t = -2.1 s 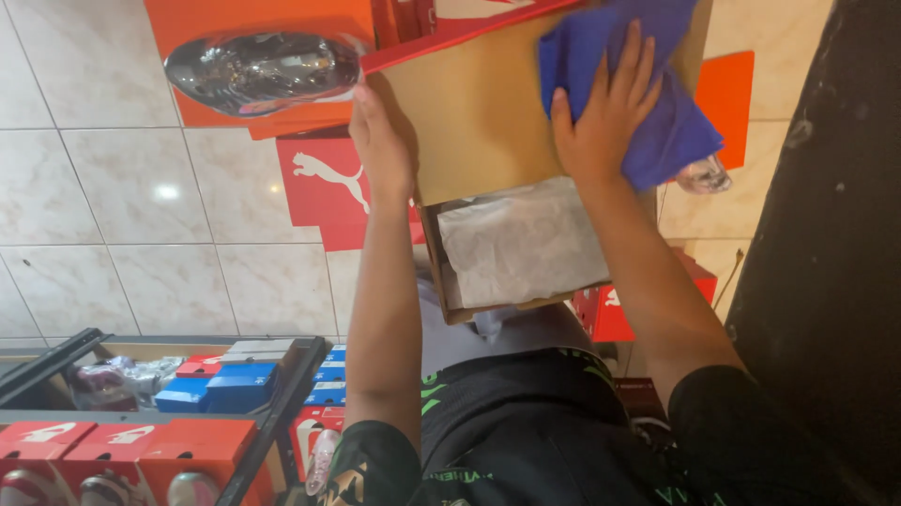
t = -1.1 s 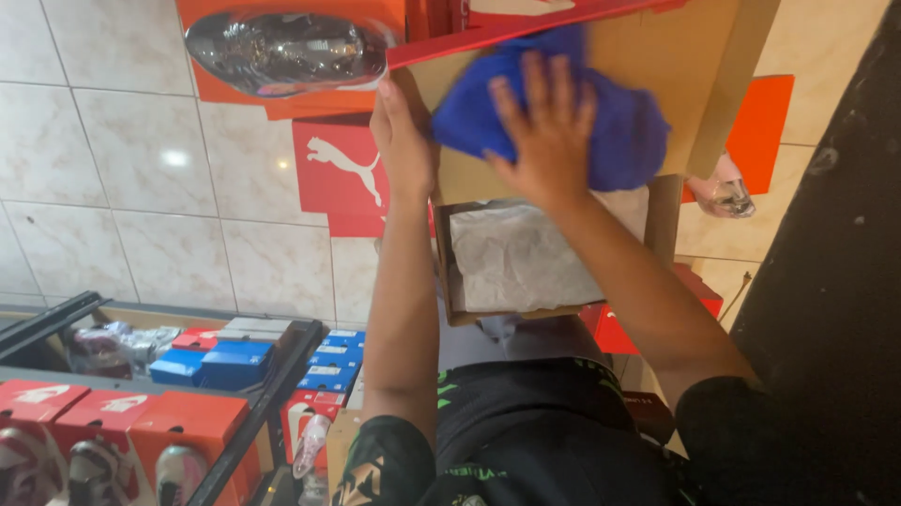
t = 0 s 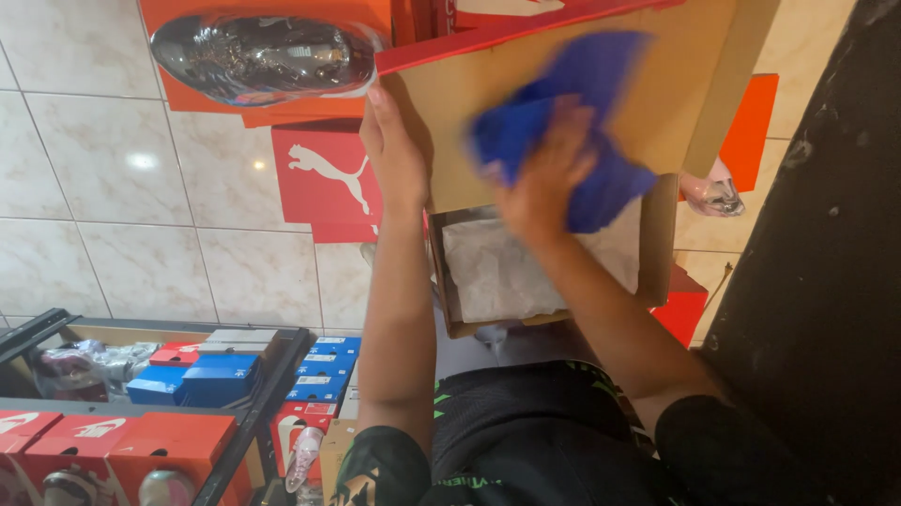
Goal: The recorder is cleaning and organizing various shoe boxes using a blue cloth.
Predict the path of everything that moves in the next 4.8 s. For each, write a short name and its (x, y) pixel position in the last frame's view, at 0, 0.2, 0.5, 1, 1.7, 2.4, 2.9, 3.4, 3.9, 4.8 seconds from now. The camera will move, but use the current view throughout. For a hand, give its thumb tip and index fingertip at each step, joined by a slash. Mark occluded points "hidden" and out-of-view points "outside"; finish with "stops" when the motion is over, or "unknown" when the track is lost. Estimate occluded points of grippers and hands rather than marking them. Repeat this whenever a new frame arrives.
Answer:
blue cloth: (566, 129) (501, 152) (663, 76) (494, 137) (585, 146) (651, 380) (606, 326) (598, 279) (682, 384) (692, 405)
red Puma shoe box: (549, 183) (552, 184) (547, 185) (568, 187) (569, 188) (549, 268) (539, 238) (550, 212) (679, 323) (686, 348)
left hand: (372, 91)/(409, 74) (366, 104)/(389, 81) (370, 106)/(398, 76) (363, 104)/(392, 77) (377, 107)/(405, 75) (380, 268)/(411, 255) (455, 219)/(426, 181) (461, 202)/(430, 174) (587, 299)/(574, 263) (625, 301)/(609, 313)
right hand: (497, 172)/(548, 121) (450, 206)/(440, 175) (599, 102)/(613, 50) (436, 185)/(445, 124) (548, 177)/(554, 137) (638, 360)/(629, 348) (621, 288)/(649, 274) (617, 240)/(627, 235) (696, 354)/(696, 348) (696, 386)/(696, 381)

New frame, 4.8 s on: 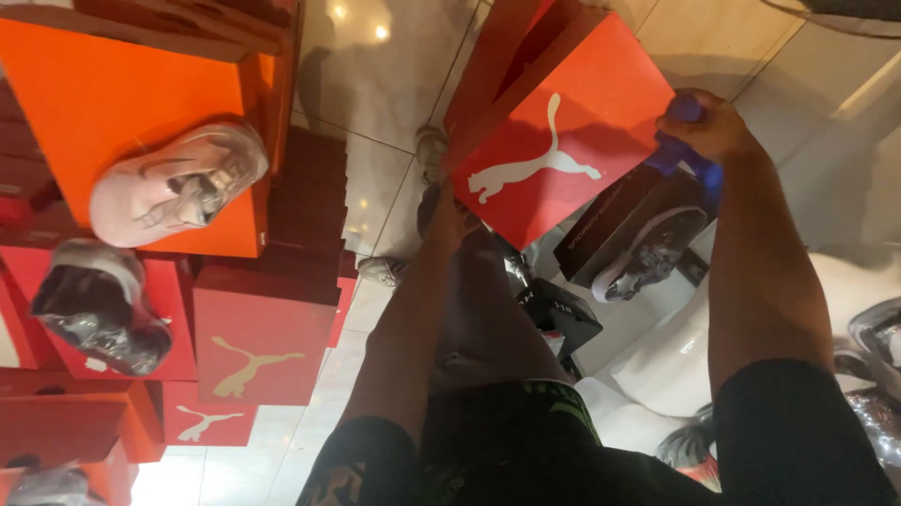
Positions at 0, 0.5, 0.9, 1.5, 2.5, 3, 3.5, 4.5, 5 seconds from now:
blue cloth: (687, 148) (604, 138) (585, 148) (578, 153) (580, 151) (585, 159) (586, 189) (285, 255) (370, 225)
red Puma shoe box: (560, 129) (553, 72) (562, 62) (566, 65) (569, 60) (576, 64) (556, 96) stops
left hand: (450, 175)/(474, 183) (453, 127)/(449, 137) (469, 128)/(455, 131) (473, 136)/(469, 143) (474, 137)/(475, 136) (483, 132)/(482, 136) (442, 190)/(445, 180) (312, 261)/(307, 246) (367, 248)/(374, 242)
right hand: (658, 124)/(672, 97) (597, 89)/(641, 76) (573, 95)/(602, 90) (576, 104)/(608, 97) (586, 108)/(630, 99) (592, 109)/(630, 101) (598, 153)/(622, 157) (264, 265)/(258, 240) (346, 221)/(350, 205)

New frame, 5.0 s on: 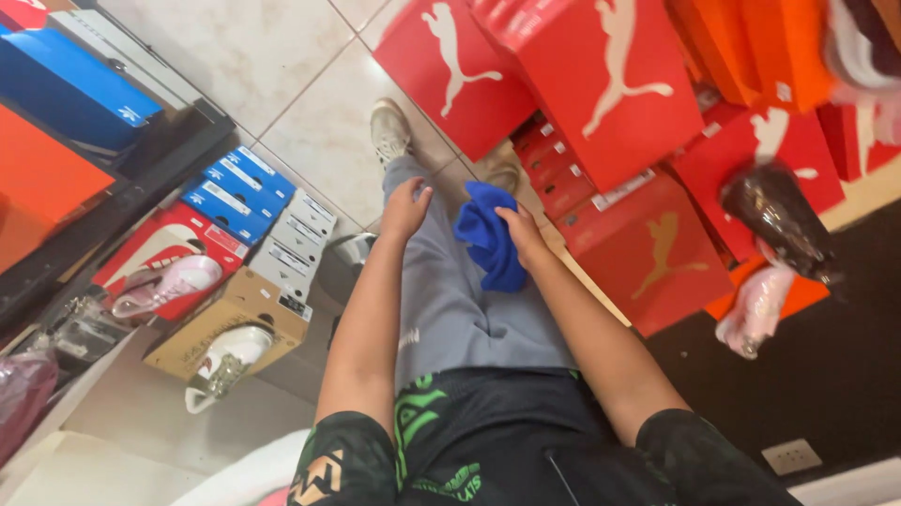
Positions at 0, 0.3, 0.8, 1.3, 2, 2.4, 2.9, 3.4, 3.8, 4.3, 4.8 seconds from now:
blue cloth: (489, 236) (517, 210) (521, 185) (541, 181) (576, 359) outside outside outside outside outside outside
red Puma shoe box: (453, 70) (453, 70) (490, 83) (492, 93) (490, 250) (644, 471) outside outside outside outside outside
left hand: (430, 194)/(423, 187) (425, 151)/(417, 144) (421, 93)/(385, 64) (430, 93)/(385, 71) (411, 302)/(354, 263) outside outside outside outside outside outside
right hand: (493, 208)/(497, 197) (516, 173)/(529, 166) (531, 152)/(517, 157) (542, 151)/(538, 152) (567, 328)/(579, 290) outside outside outside outside outside outside

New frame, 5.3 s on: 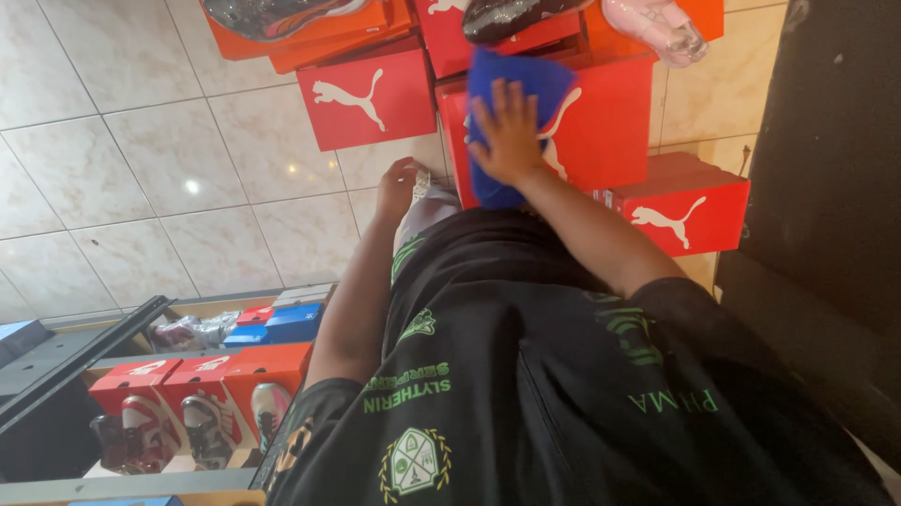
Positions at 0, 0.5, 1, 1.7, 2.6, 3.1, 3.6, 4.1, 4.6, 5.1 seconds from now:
blue cloth: (512, 124) (530, 117) (586, 110) (554, 113) (621, 93) (614, 99) (576, 113) (528, 128) (497, 127) (479, 126)
left hand: (410, 175)/(414, 160) (417, 184)/(421, 171) (448, 170)/(446, 155) (447, 158)/(443, 153) (442, 152)/(439, 138) (444, 159)/(434, 150) (434, 155)/(424, 148) (390, 141)/(392, 132) (386, 140)/(389, 133) (382, 154)/(386, 149)
right hand: (475, 147)/(477, 98) (483, 147)/(489, 96) (535, 139)/(541, 88) (521, 146)/(520, 98) (574, 120)/(589, 70) (570, 132)/(573, 85) (534, 144)/(529, 105) (489, 149)/(491, 110) (464, 153)/(465, 114) (449, 149)/(449, 106)

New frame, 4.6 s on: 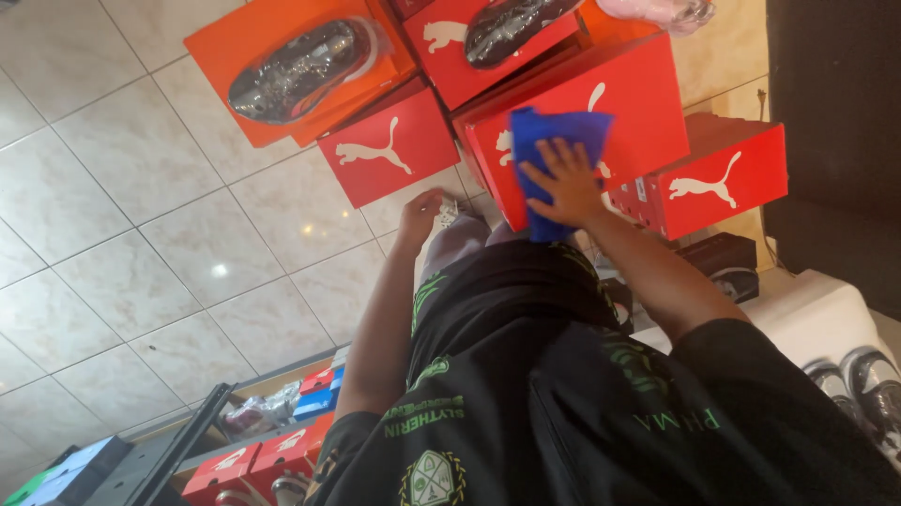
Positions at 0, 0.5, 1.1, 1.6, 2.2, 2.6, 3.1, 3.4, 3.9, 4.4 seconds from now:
blue cloth: (556, 166) (537, 169) (546, 162) (510, 173) (460, 180) (543, 143) (507, 148) (532, 136) (572, 125) (499, 162)
left hand: (440, 197)/(440, 189) (438, 210)/(438, 204) (438, 204)/(443, 199) (463, 184)/(437, 167) (460, 207)/(420, 188) (458, 197)/(422, 187) (455, 193)/(420, 181) (458, 190)/(419, 180) (453, 194)/(415, 182) (451, 194)/(415, 184)
right hand: (526, 197)/(521, 160) (510, 197)/(504, 157) (516, 187)/(511, 147) (496, 201)/(480, 168) (422, 187)/(413, 163) (501, 149)/(496, 130) (477, 160)/(465, 136) (499, 150)/(487, 129) (530, 138)/(518, 113) (465, 169)/(455, 143)

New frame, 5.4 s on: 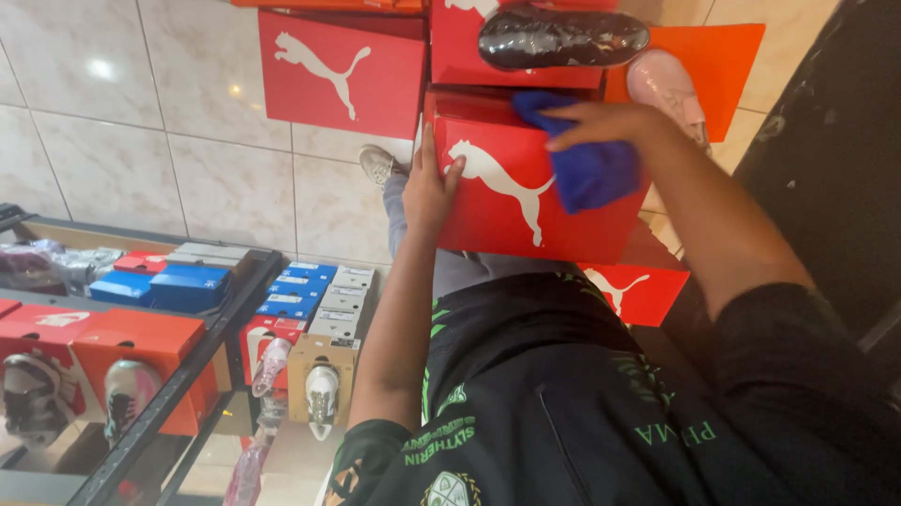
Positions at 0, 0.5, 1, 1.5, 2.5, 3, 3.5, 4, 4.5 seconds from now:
blue cloth: (584, 157) (603, 162) (474, 145) (603, 160) (484, 146) (592, 154) (520, 143) (458, 142) (585, 161)
right hand: (548, 147)/(538, 114) (571, 146)/(555, 117) (434, 127)/(422, 104) (566, 147)/(562, 116) (447, 131)/(441, 100) (556, 118)/(572, 124) (494, 118)/(502, 120) (436, 107)/(438, 112) (571, 124)/(577, 133)

